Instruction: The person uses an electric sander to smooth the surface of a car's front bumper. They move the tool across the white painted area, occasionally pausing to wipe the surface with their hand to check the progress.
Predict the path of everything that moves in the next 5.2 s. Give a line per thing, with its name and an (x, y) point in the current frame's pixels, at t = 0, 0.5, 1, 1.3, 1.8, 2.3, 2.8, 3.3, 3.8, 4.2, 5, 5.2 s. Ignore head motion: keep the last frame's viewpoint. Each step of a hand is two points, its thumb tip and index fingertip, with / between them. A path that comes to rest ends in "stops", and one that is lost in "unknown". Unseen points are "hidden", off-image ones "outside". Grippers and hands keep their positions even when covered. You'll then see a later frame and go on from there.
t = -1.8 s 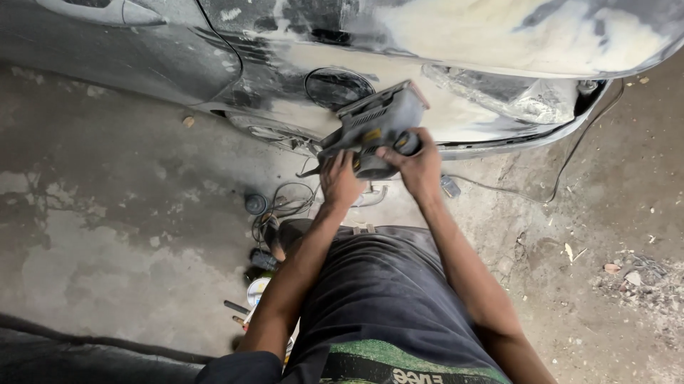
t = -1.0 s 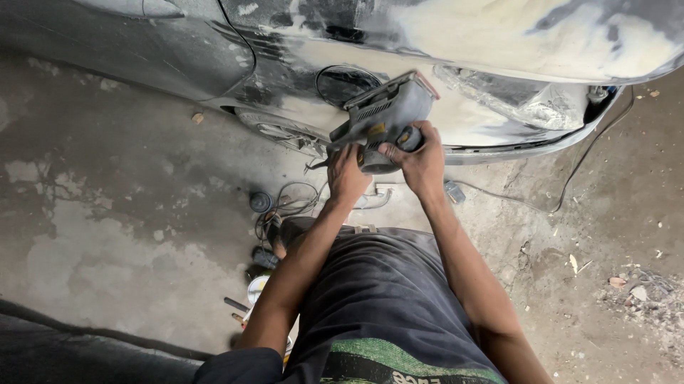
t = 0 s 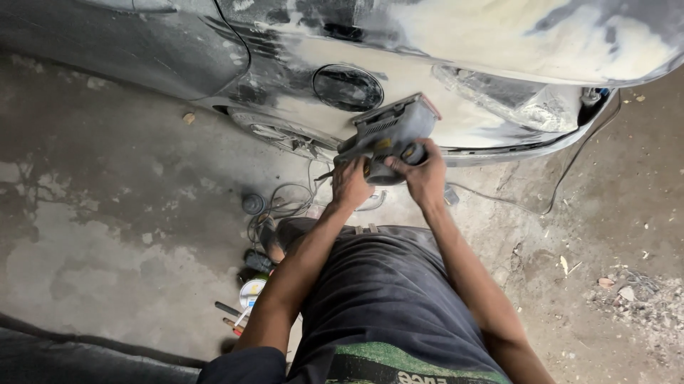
grey electric sander: (387, 138) (379, 144) (395, 133) (383, 142) (383, 142) (409, 135) (384, 125) (402, 135) (397, 140) (404, 142) (416, 150) (390, 145)
left hand: (372, 177)/(368, 162) (366, 185)/(362, 160) (370, 154)/(374, 149) (358, 162)/(363, 155) (357, 163)/(363, 156) (385, 156)/(391, 150) (358, 144)/(362, 139) (378, 155)/(384, 148) (373, 159)/(378, 153) (381, 162)/(386, 153) (393, 171)/(396, 162) (364, 163)/(367, 161)
right hand: (386, 161)/(410, 146) (384, 168)/(406, 158) (422, 151)/(431, 153) (405, 162)/(413, 163) (403, 162)/(412, 161) (449, 155)/(440, 153) (417, 154)/(414, 154) (437, 159)/(435, 160) (429, 165)/(431, 166) (438, 166)/(436, 167) (447, 175)/(449, 176) (420, 171)/(422, 168)

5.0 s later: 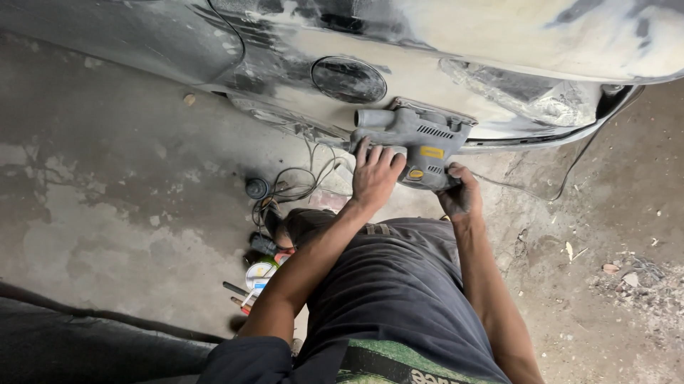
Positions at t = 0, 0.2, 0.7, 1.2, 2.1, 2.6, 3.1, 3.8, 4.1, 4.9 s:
grey electric sander: (421, 143) (394, 138) (387, 141) (379, 139) (420, 126) (396, 121) (418, 129) (435, 141) (412, 128) (441, 138)
left hand: (396, 165)/(399, 157) (366, 156)/(369, 154) (365, 161)/(367, 156) (351, 158)/(357, 154) (392, 148)/(399, 140) (368, 141)/(373, 136) (392, 150)/(398, 139) (411, 163)/(414, 156) (383, 149)/(388, 141) (414, 162)/(422, 155)
right hand: (453, 170)/(455, 171) (425, 166)/(428, 162) (419, 168)/(424, 167) (408, 165)/(412, 163) (457, 157)/(460, 151) (429, 155)/(432, 149) (449, 162)/(450, 156) (465, 171)/(468, 162) (448, 158)/(449, 150) (480, 166)/(484, 156)

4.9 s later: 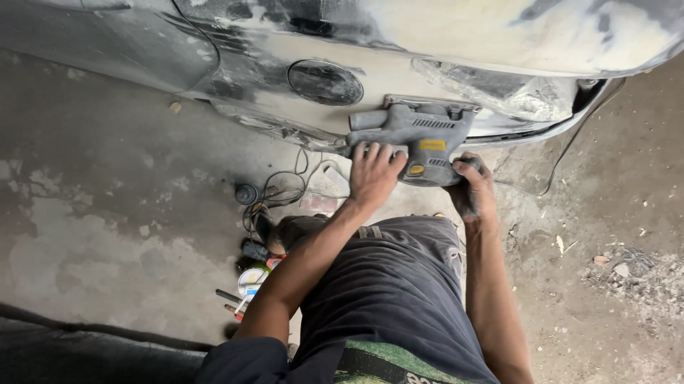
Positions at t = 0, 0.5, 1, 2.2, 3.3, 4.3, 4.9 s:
grey electric sander: (420, 140) (377, 124) (377, 135) (370, 130) (385, 130) (439, 132) (325, 111)
left hand: (394, 164)/(402, 157) (348, 152)/(357, 143) (349, 161)/(358, 148) (344, 155)/(348, 145) (357, 153)/(361, 147) (409, 157)/(415, 148) (297, 141)/(302, 128)
right hand: (458, 166)/(463, 156) (420, 150)/(422, 144) (413, 163)/(417, 153) (408, 161)/(413, 150) (420, 158)/(428, 147) (472, 161)/(485, 145) (348, 154)/(365, 136)

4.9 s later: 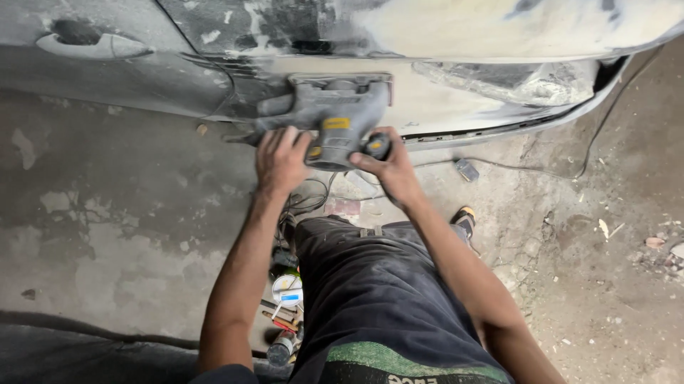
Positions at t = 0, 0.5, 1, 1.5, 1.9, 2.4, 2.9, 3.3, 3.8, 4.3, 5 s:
grey electric sander: (328, 119) (412, 119) (468, 131) (352, 128) (333, 123) (432, 136) (389, 133) (355, 127) (426, 137) (347, 146) (358, 148)
left hand: (305, 150)/(308, 138) (387, 151)/(392, 141) (441, 158)/(446, 146) (335, 167)/(334, 149) (315, 160)/(312, 146) (408, 165)/(413, 157) (371, 164)/(371, 155) (347, 163)/(337, 147) (412, 176)/(411, 159) (337, 181)/(332, 161) (340, 174)/(343, 164)
right hand: (353, 158)/(369, 138) (444, 145)/(459, 127) (501, 153)/(513, 141) (375, 159)/(391, 144) (351, 155)/(370, 139) (455, 157)/(473, 146) (409, 161)/(427, 143) (368, 161)/(395, 134) (447, 158)/(473, 141) (357, 173)/(378, 159) (374, 177)/(388, 162)

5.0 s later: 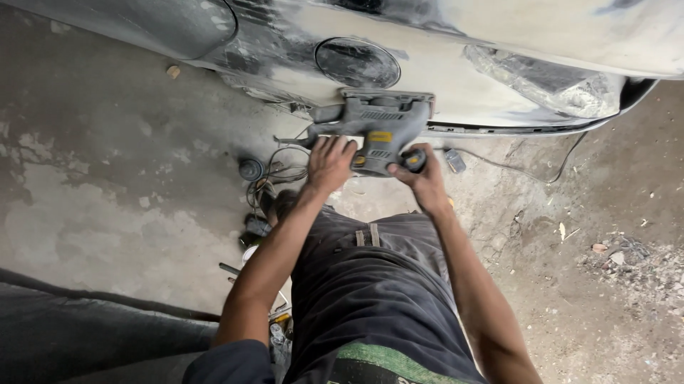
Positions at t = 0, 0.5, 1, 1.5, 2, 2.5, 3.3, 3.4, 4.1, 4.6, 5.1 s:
grey electric sander: (374, 132) (351, 125) (394, 127) (397, 126) (382, 124) (398, 113) (462, 163) (460, 163) (597, 197) (571, 188) (602, 183)
left hand: (347, 156)/(353, 147) (323, 148)/(329, 137) (363, 149)/(371, 143) (370, 149)/(373, 143) (350, 148)/(361, 138) (359, 143)/(371, 129) (418, 179)/(452, 171) (419, 176)/(449, 168) (448, 46)/(400, 37) (360, 85)/(341, 87) (448, 66)/(403, 72)
right hand: (390, 168)/(407, 154) (364, 163)/(381, 150) (413, 169)/(432, 154) (418, 170)/(435, 154) (403, 168)/(420, 152) (424, 158)/(440, 142) (493, 197)/(500, 186) (492, 197)/(497, 188) (607, 210)/(615, 196) (594, 204)/(608, 191) (626, 195)/(633, 179)

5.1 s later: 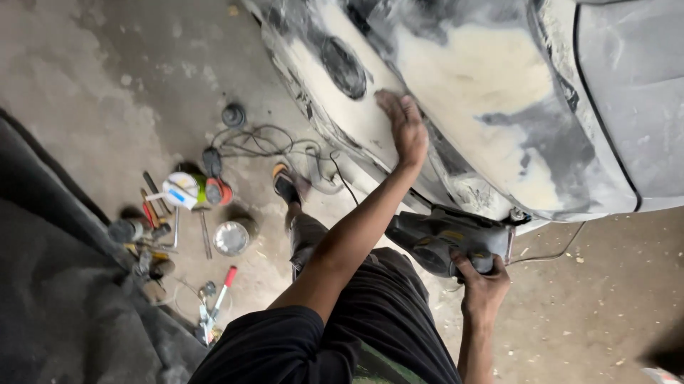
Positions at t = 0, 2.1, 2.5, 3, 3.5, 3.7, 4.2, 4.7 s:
grey electric sander: (451, 241) hidden (601, 179) (593, 175) (596, 177) (598, 175) (555, 185) (440, 176)
left hand: (405, 97)/(381, 90) (389, 110)/(373, 115) (432, 134)/(405, 128) (372, 112)/(360, 117) (433, 127)/(404, 122) (390, 116)/(372, 119) (576, 262)/(534, 185) (469, 226)/(418, 169)

